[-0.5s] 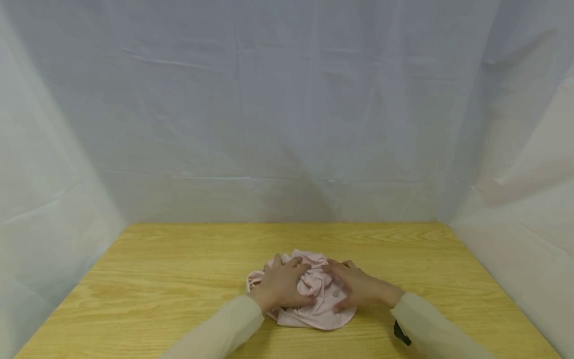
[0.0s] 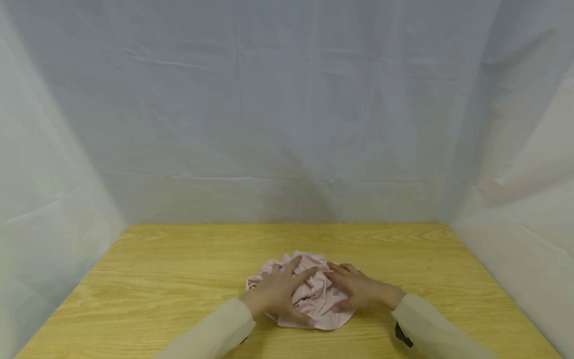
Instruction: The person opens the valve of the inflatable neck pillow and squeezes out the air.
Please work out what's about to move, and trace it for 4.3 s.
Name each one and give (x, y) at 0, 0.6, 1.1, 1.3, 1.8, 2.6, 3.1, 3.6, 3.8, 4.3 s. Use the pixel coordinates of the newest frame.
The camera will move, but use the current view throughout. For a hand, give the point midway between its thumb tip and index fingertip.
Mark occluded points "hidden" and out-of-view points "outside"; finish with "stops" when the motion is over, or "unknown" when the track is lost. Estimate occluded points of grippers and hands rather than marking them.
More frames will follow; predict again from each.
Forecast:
left hand: (307, 288) (305, 288) (306, 288) (306, 287) (300, 287) (289, 280) (286, 280) (278, 277) (274, 276) (270, 283)
right hand: (318, 286) (319, 287) (321, 287) (321, 287) (323, 287) (325, 288) (328, 289) stops

